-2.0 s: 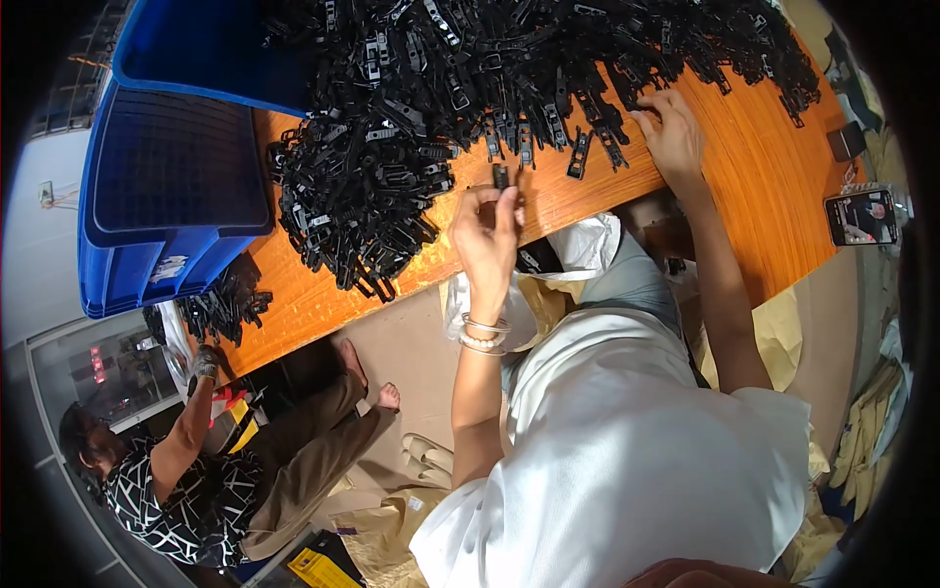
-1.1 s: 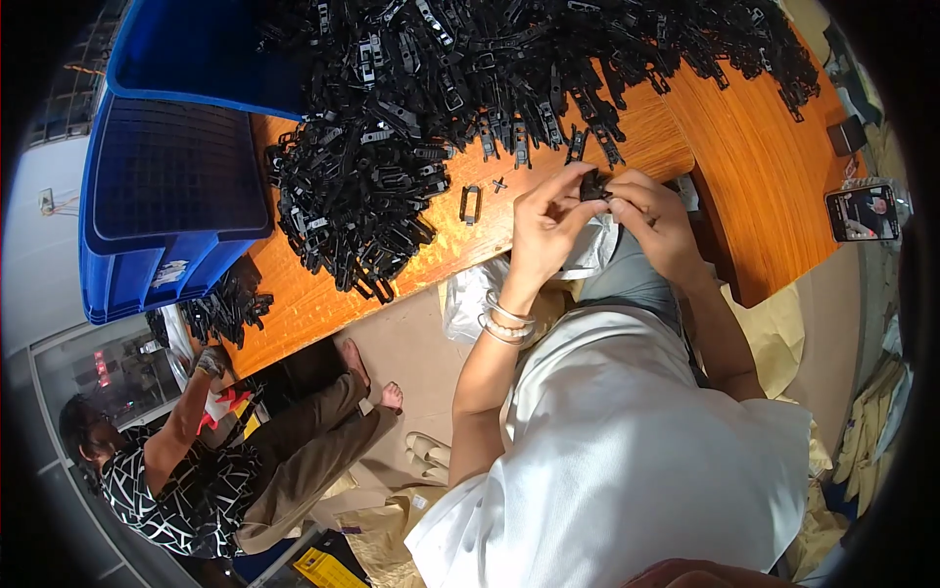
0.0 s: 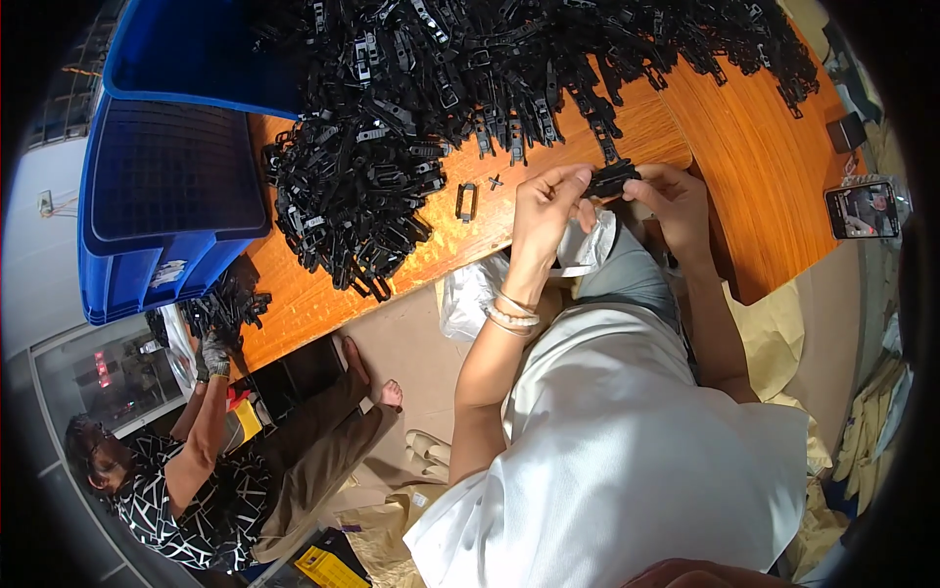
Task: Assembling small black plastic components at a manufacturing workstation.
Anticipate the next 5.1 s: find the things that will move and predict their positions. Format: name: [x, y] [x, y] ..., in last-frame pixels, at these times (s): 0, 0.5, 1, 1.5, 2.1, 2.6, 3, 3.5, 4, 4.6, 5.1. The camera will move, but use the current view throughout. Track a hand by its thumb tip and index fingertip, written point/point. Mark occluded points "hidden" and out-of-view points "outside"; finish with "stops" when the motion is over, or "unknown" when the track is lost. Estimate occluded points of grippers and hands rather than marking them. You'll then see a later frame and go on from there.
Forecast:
black plastic rectangular frame: [620, 178] [603, 184] [639, 171] [642, 163] [623, 177] [623, 192] [605, 208] hidden hidden hidden hidden
black plastic clip lever: [602, 179] [587, 185] [630, 170] [634, 162] [613, 179] [613, 194] [597, 212] hidden hidden hidden hidden
black plastic clip lever: [607, 146] [607, 146] [605, 145] [627, 107] [587, 133] [587, 133] [587, 133] [587, 133] [587, 133] [587, 133] [592, 123]
black plastic clip lever: hidden hidden hidden hidden [615, 136] [613, 173] [604, 198] hidden hidden hidden hidden
black plastic rectangular frame: [466, 201] [466, 201] [466, 201] [466, 201] [466, 201] [466, 201] [466, 201] [467, 196] [563, 198] [581, 221] [652, 163]
left hand: [581, 169]/[589, 179] [606, 186]/[605, 194] [606, 133]/[609, 137] [605, 104]/[611, 102] [603, 144]/[605, 140] [613, 210]/[605, 174] [602, 226]/[598, 198] [470, 208]/[460, 203] [557, 211]/[552, 181] [564, 200]/[599, 201] [596, 146]/[588, 142]
right hand: [631, 185]/[628, 178] [622, 196]/[625, 186] [656, 178]/[651, 174] [662, 169]/[654, 163] [643, 184]/[634, 168] [639, 196]/[636, 156] [633, 207]/[621, 180] [648, 118]/[646, 113] [619, 188]/[611, 179] [615, 206]/[603, 199] [675, 168]/[669, 163]

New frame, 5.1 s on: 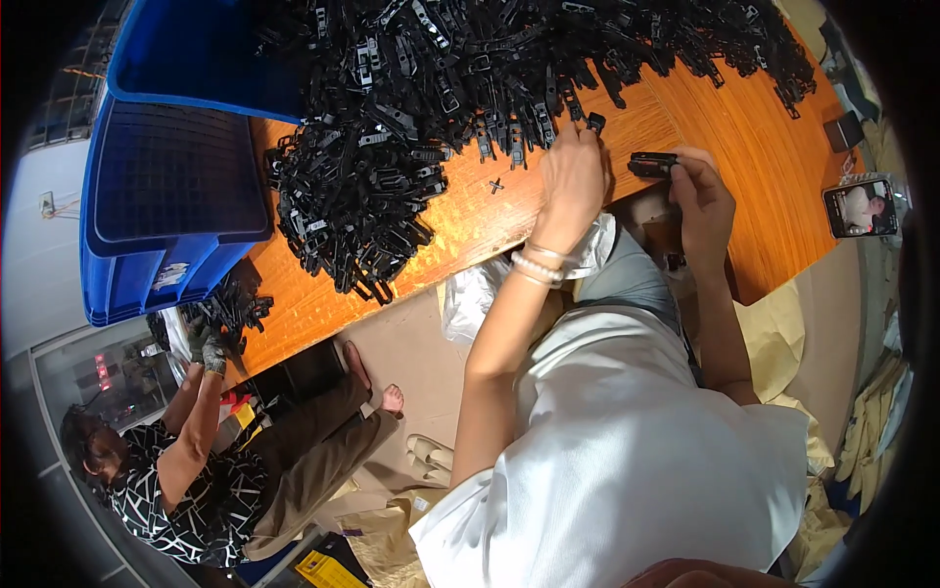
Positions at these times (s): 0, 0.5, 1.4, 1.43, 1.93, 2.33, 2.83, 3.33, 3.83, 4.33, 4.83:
black plastic clip lever: [593, 126] [616, 162] [610, 173] [610, 172] [668, 156] [663, 166] [643, 174] [617, 195] hidden hidden hidden
black plastic rectangular frame: [652, 165] [641, 164] [624, 175] [624, 175] [676, 160] [670, 168] [649, 175] [621, 195] hidden hidden hidden
black plastic clip lever: [613, 88] [613, 88] [613, 88] [613, 88] [613, 88] [620, 94] [636, 157] [614, 186] hidden hidden hidden
left hand: [596, 149]/[589, 146] [611, 175]/[618, 169] [631, 183]/[630, 184] [630, 183]/[629, 183] [644, 116]/[647, 134] [619, 112]/[604, 117] [641, 191]/[632, 163] [621, 214]/[618, 184] [438, 203]/[434, 200] [467, 191]/[462, 183] [484, 183]/[472, 178]
right hand: [674, 169]/[669, 165] [667, 167]/[656, 163] [647, 187]/[646, 181] [648, 188]/[647, 180] [695, 170]/[685, 164] [691, 173]/[682, 167] [670, 177]/[665, 160] [646, 187]/[639, 164] [593, 238]/[579, 226] [639, 94]/[644, 88] [649, 107]/[653, 101]

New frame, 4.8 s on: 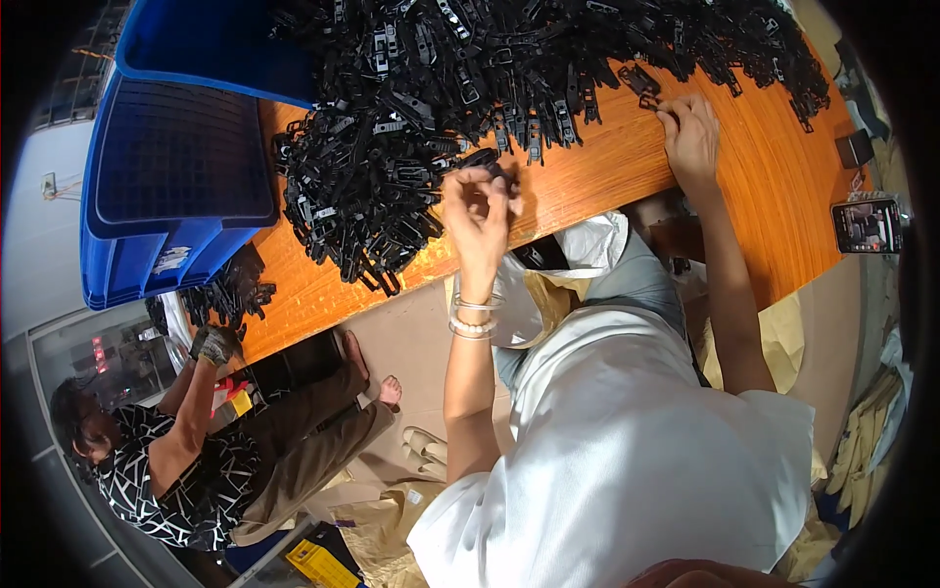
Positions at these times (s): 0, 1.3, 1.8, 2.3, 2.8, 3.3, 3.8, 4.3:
black plastic rectangular frame: [496, 176] [666, 164] [655, 160] [646, 165] [644, 169] [660, 172] stops
black plastic clip lever: hidden hidden [633, 152] [630, 163] [630, 163] [650, 170] stops
left hand: [498, 178]/[486, 172] [593, 111]/[590, 108] [627, 161]/[630, 152] [633, 178]/[635, 174] [648, 168]/[648, 180] [612, 90]/[607, 87] [614, 98]/[595, 91] [604, 120]/[598, 121]
right hand: [665, 111]/[669, 104] [683, 183]/[683, 171] [677, 163]/[668, 162] [667, 174]/[662, 176] [668, 177]/[660, 163] [684, 177]/[674, 170] [681, 177]/[670, 170] [684, 169]/[673, 159]

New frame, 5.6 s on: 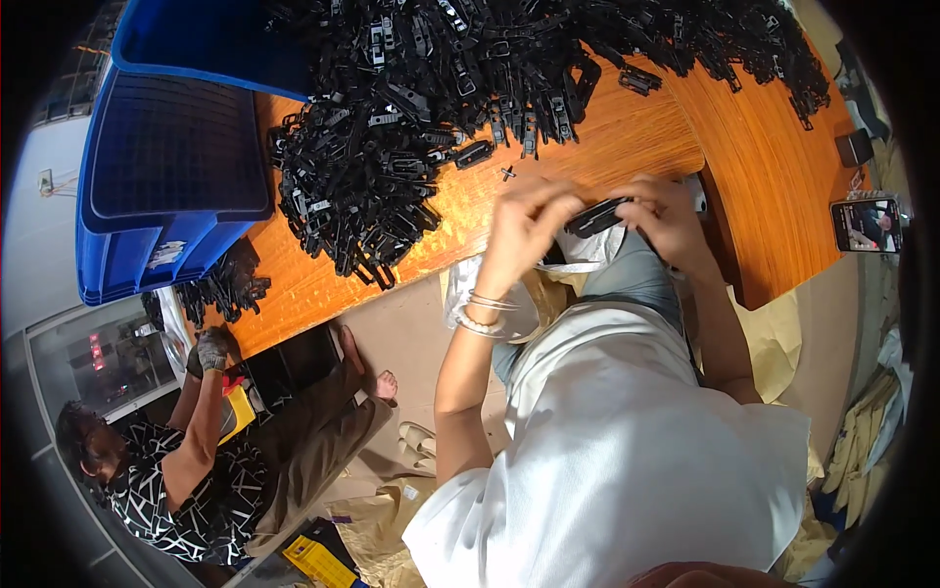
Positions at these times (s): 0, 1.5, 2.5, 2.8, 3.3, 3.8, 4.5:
black plastic rectangular frame: [472, 153] [489, 166] [598, 200] [604, 199] [659, 156] [627, 156] [613, 167]
black plastic slotted insert: [639, 79] [634, 71] [604, 197] [611, 199] [660, 155] [631, 156] hidden
left hand: [562, 199]/[560, 177] [497, 173]/[478, 159] [595, 222]/[582, 186] [599, 213]/[588, 183] [562, 114]/[547, 120] [595, 161]/[594, 151] [619, 179]/[615, 178]
right hand: [624, 215]/[613, 199] [636, 73]/[636, 54] [630, 208]/[621, 201] [628, 211]/[619, 201] [674, 174]/[665, 162] [654, 153]/[643, 158] [636, 178]/[633, 183]

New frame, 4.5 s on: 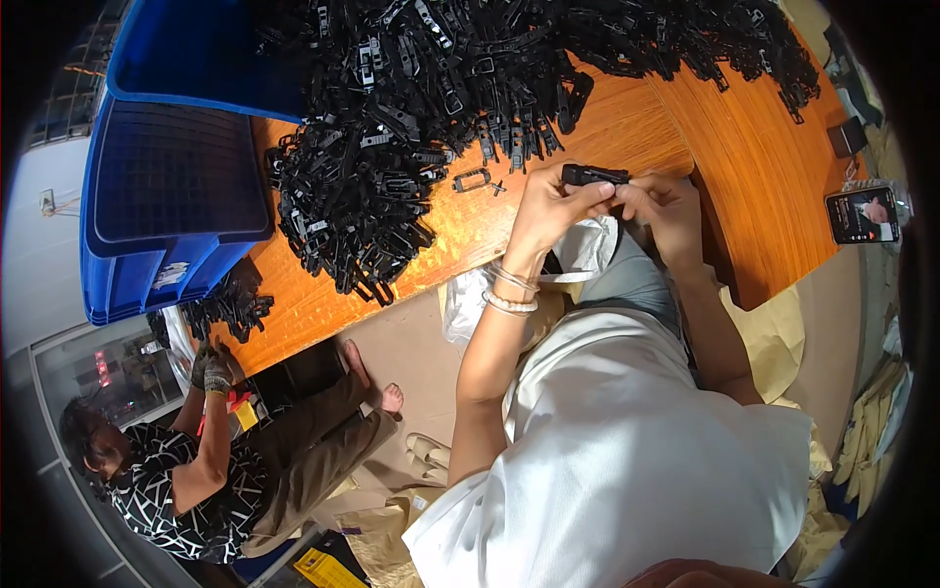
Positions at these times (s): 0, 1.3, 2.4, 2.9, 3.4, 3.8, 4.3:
black plastic rectangular frame: [602, 176] [639, 160] [607, 176] [593, 190] hidden hidden hidden
black plastic clip lever: [585, 175] [629, 156] [597, 179] [584, 193] hidden hidden hidden
black plastic rectangular frame: [472, 179] [472, 179] [472, 179] [472, 179] [472, 179] [474, 179] [535, 180]
left hand: [608, 188]/[605, 187] [597, 71]/[591, 66] [603, 194]/[597, 158] [590, 207]/[585, 173] [531, 208]/[524, 190] [477, 193]/[472, 186] [544, 188]/[531, 162]
right hand: [625, 186]/[622, 192] [665, 165]/[656, 155] [631, 183]/[622, 144] [616, 203]/[606, 162] [593, 237]/[583, 219] [615, 125]/[613, 115] [605, 111]/[598, 102]

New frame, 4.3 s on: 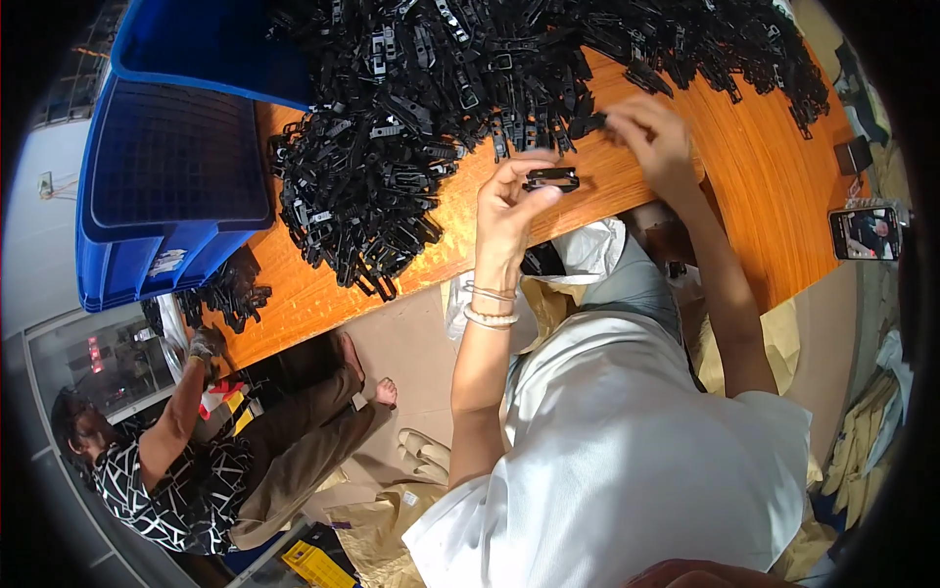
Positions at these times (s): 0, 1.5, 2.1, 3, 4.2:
black plastic rectangular frame: [551, 179] [664, 166] [647, 144] [644, 157] [640, 170]
black plastic clip lever: [590, 123] [618, 113] [604, 126] stops
black plastic clip lever: hidden hidden [617, 136] [624, 151] [625, 172]
left hand: [558, 188]/[546, 162] [603, 132]/[603, 126] [620, 147]/[627, 144] [652, 147]/[654, 164] [610, 151]/[618, 153]
right hand: [622, 115]/[615, 105] [679, 185]/[680, 172] [670, 148]/[658, 147] [665, 160]/[657, 152] [659, 175]/[654, 155]

